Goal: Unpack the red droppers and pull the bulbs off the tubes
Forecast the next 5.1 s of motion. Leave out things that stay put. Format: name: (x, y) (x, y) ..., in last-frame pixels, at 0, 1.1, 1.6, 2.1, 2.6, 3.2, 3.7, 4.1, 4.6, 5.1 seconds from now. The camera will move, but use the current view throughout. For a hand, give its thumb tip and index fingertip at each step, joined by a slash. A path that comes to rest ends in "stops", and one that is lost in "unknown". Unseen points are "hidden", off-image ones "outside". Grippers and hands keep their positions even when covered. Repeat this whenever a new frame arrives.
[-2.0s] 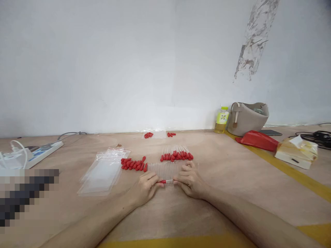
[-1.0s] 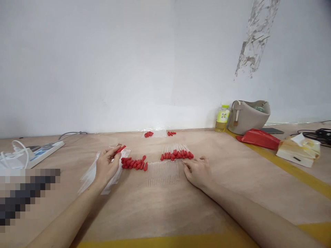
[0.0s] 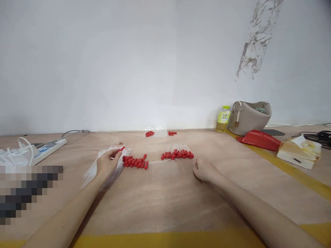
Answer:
red rubber bulb: (162, 157) (162, 157) (165, 155) (163, 162) (160, 170) (162, 178) (161, 181) (147, 159) (130, 150) (129, 156)
clear dropper tube: hidden hidden hidden (172, 145) (172, 168) (171, 178) (171, 181) (185, 161) (183, 169) (182, 172)
left hand: (121, 152)/(121, 151) (128, 151)/(127, 152) (173, 154)/(168, 153) (170, 148)/(167, 152) (157, 172)/(156, 171) (163, 179)/(163, 179) (157, 180)/(160, 183) (144, 162)/(148, 157) (130, 152)/(126, 145) (133, 153)/(133, 155)
right hand: (197, 168)/(196, 166) (185, 162)/(184, 162) (187, 161)/(185, 161) (186, 160)/(186, 158) (175, 173)/(171, 162) (173, 178)/(172, 179) (176, 180)/(175, 182) (189, 162)/(185, 161) (185, 166)/(183, 167) (181, 167)/(182, 169)

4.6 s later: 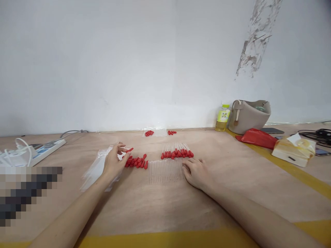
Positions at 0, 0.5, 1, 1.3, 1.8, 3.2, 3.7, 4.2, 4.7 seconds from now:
red rubber bulb: (162, 156) (162, 156) (162, 156) (163, 155) (155, 149) (137, 160) (126, 150) (130, 152) hidden
clear dropper tube: hidden hidden hidden hidden (161, 143) (183, 159) (188, 165) (185, 170) hidden
left hand: (129, 152)/(125, 145) (133, 153)/(133, 155) (140, 151)/(139, 151) (163, 158)/(158, 156) (154, 152)/(152, 154) (138, 164)/(142, 164) (125, 153)/(125, 146) (137, 151)/(135, 151) (139, 148)/(135, 153)
right hand: (185, 166)/(183, 167) (181, 166)/(182, 169) (188, 159)/(185, 158) (192, 156)/(188, 160) (191, 156)/(188, 161) (185, 163)/(184, 166) (193, 163)/(188, 162) (185, 164)/(183, 162) (186, 164)/(183, 160)

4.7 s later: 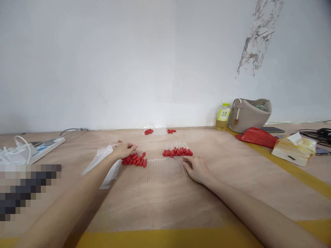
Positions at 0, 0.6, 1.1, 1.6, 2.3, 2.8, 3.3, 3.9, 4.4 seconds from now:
red rubber bulb: (164, 154) (164, 153) (158, 147) (149, 159) (161, 173) (162, 181) (127, 147) (140, 153) hidden
clear dropper tube: hidden hidden (163, 138) (159, 152) (171, 173) (171, 180) (189, 159) (187, 168) hidden
left hand: (138, 146)/(134, 151) (166, 153)/(160, 155) (158, 149)/(156, 151) (147, 161)/(147, 164) (158, 175)/(162, 172) (160, 181)/(161, 181) (126, 149)/(130, 145) (143, 151)/(140, 152) unknown
right hand: (185, 162)/(182, 159) (187, 162)/(182, 157) (183, 164)/(182, 156) (183, 179)/(179, 154) (174, 176)/(168, 171) (175, 180)/(173, 183) (193, 159)/(189, 158) (190, 163)/(186, 165) (188, 163)/(185, 165)

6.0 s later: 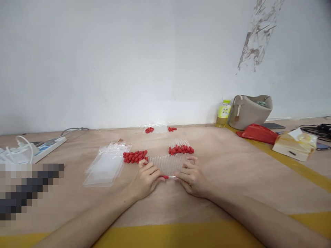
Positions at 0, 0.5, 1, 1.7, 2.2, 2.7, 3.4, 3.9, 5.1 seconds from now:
red rubber bulb: (164, 177) (163, 178) (125, 144) (124, 148) hidden hidden hidden hidden hidden
clear dropper tube: (174, 177) (176, 179) (191, 158) (188, 166) hidden hidden hidden hidden hidden
red rubber bulb: hidden hidden (170, 151) (170, 151) (170, 151) (172, 149) (158, 160) (165, 171) (131, 148)
clear dropper tube: hidden hidden hidden hidden hidden hidden (168, 152) (176, 172) (183, 157)
left hand: (165, 176)/(163, 178) (156, 176)/(161, 180) (124, 147)/(124, 144) (127, 145)/(128, 151) (130, 141)/(131, 143) (178, 151)/(171, 151) (157, 162)/(155, 163) (165, 174)/(165, 169) (132, 149)/(128, 143)
right hand: (176, 177)/(177, 179) (184, 176)/(183, 180) (196, 159)/(193, 159) (188, 162)/(186, 161) (192, 158)/(189, 157) (194, 156)/(190, 151) (193, 155)/(190, 149) (178, 172)/(175, 172) (187, 159)/(184, 161)

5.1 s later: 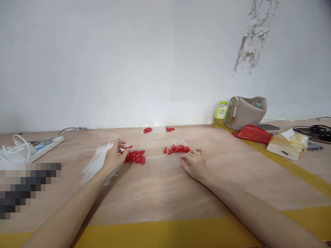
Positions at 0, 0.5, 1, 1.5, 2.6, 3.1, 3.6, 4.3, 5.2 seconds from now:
clear dropper tube: (179, 156) (181, 165) hidden hidden hidden hidden hidden hidden hidden
red rubber bulb: (165, 150) (165, 150) (165, 150) hidden (158, 165) (162, 173) (139, 154) (145, 156) hidden
clear dropper tube: hidden hidden hidden (165, 141) (172, 164) (173, 173) (189, 155) (188, 163) hidden
left hand: (129, 149)/(126, 143) (127, 145)/(127, 146) (165, 147)/(159, 148) (166, 144)/(162, 145) (157, 167)/(160, 165) (155, 171)/(162, 173) (133, 156)/(138, 152) (143, 161)/(144, 153) (177, 145)/(177, 144)
right hand: (183, 158)/(181, 160) (175, 168)/(176, 160) (189, 151)/(187, 152) (190, 151)/(187, 153) (185, 158)/(182, 154) (176, 173)/(176, 175) (193, 154)/(194, 163) (190, 159)/(188, 163) (194, 155)/(193, 156)

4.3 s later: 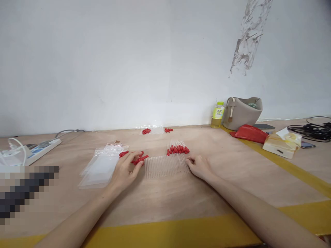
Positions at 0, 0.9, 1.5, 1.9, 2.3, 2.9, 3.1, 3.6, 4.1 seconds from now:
red rubber bulb: hidden hidden (174, 147) (169, 147) (149, 163) (156, 169) (159, 172) (161, 181) (141, 160)
clear dropper tube: hidden hidden hidden (177, 141) (162, 158) (170, 167) (171, 172) (171, 181) (183, 154)
left hand: (141, 163)/(142, 155) (175, 146)/(176, 145) (180, 151)/(173, 150) (168, 150)/(165, 150) (146, 166)/(145, 165) (152, 171)/(152, 170) (156, 174)/(156, 172) (161, 183)/(161, 184) (139, 164)/(143, 158)
right hand: (188, 160)/(186, 163) (192, 155)/(191, 156) (192, 156)/(190, 157) (191, 156)/(192, 153) (194, 156)/(193, 151) (179, 164)/(176, 160) (171, 174)/(168, 172) (171, 181)/(172, 183) (187, 156)/(183, 153)

